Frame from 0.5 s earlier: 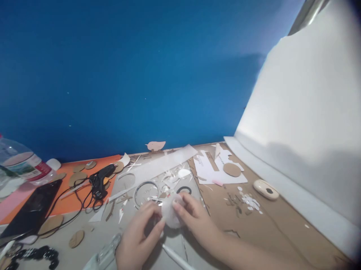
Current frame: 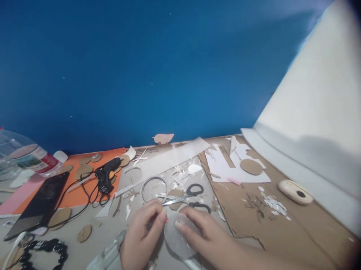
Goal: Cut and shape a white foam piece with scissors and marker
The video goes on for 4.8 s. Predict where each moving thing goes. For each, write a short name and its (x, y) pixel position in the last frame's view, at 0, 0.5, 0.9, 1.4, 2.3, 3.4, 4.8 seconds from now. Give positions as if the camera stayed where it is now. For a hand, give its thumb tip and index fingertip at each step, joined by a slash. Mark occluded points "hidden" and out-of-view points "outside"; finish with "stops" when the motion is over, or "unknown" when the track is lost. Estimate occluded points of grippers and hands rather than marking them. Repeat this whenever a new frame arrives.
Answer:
white translucent foam cutout: (178, 237) (181, 239) (181, 243) (182, 244) (184, 244) (183, 246) (183, 251)
left hand: (165, 209)/(163, 225) (167, 212)/(162, 230) (167, 216)/(161, 231) (168, 219)/(162, 235) (172, 220)/(165, 236) (171, 216)/(159, 236) (176, 228)/(162, 242)
right hand: (179, 221)/(178, 229) (180, 216)/(185, 231) (181, 219)/(187, 233) (181, 220)/(187, 235) (181, 221)/(188, 236) (183, 222)/(189, 239) (182, 226)/(187, 242)

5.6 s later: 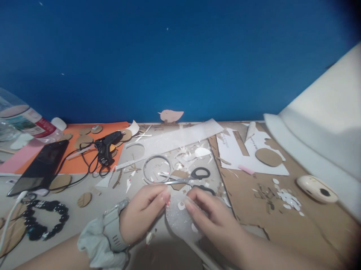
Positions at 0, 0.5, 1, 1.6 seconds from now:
white translucent foam cutout: (181, 218) (181, 219) (182, 220) (183, 188)
left hand: (170, 189)/(161, 208) (169, 188)/(158, 207) (158, 183)/(162, 206) (170, 190)/(170, 202)
right hand: (186, 201)/(191, 214) (187, 202)/(191, 214) (187, 202)/(192, 216) (202, 179)/(200, 202)

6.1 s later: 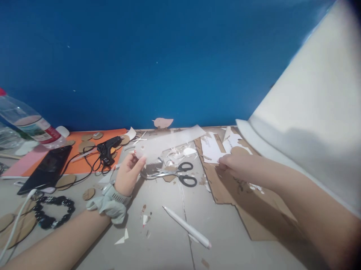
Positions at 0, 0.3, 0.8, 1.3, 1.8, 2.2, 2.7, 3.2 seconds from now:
white translucent foam cutout: (151, 149) (151, 148) (154, 151) (161, 161) (159, 164) (160, 166) (157, 168) (151, 168)
left hand: (147, 156)/(143, 161) (148, 156)/(144, 160) (152, 161)/(148, 166) (160, 169)/(160, 171) (160, 170)/(157, 185) (160, 171)/(157, 181) (161, 174)/(164, 183) (156, 171)/(157, 182)

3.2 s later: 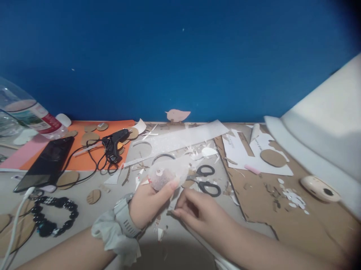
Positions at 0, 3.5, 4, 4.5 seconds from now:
white translucent foam cutout: (168, 173) (181, 178) (178, 182) (174, 241)
right hand: (176, 208)/(180, 210) (191, 175)/(185, 178) (190, 180)/(183, 181) (182, 233)/(206, 235)

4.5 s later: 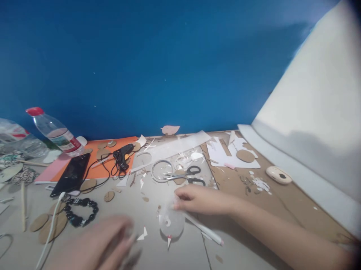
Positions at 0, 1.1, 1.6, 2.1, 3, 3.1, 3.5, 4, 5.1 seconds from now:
white translucent foam cutout: (171, 219) (176, 225) stops
black-handled scissors: (184, 175) (184, 175) (184, 175) (181, 172) (179, 166) (184, 165) (179, 172) (176, 177) (175, 177)
thin roll of tape: (162, 171) (163, 168) (165, 169) (154, 163) (152, 161) (155, 162) (159, 164) (162, 166) (162, 167)
left hand: (138, 208)/(139, 204) (166, 176)/(170, 178) (167, 179)/(170, 177) (158, 169)/(160, 167) (153, 167)/(157, 168) (156, 168)/(159, 170) (161, 171)/(164, 172) (162, 174)/(166, 175) (163, 173)/(167, 174)
right hand: (174, 207)/(190, 207) (182, 179)/(177, 166) (184, 182)/(176, 167) (195, 177)/(191, 175) (182, 172)/(180, 168) (181, 176)/(178, 169) (182, 185)/(180, 172) (183, 189)/(182, 182) (182, 187)/(181, 183)

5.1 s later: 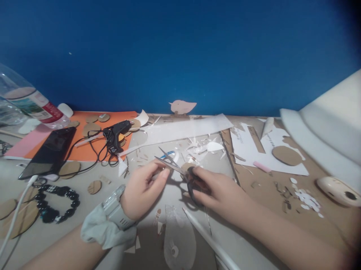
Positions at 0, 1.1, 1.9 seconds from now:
black-handled scissors: (182, 172) (187, 163) (184, 173)
thin roll of tape: (167, 160) (160, 153) (162, 161)
left hand: (167, 169)/(172, 171) (166, 165)/(166, 164) (168, 168)/(169, 163)
right hand: (192, 189)/(191, 183) (198, 177)/(195, 173) (196, 178)/(195, 173)

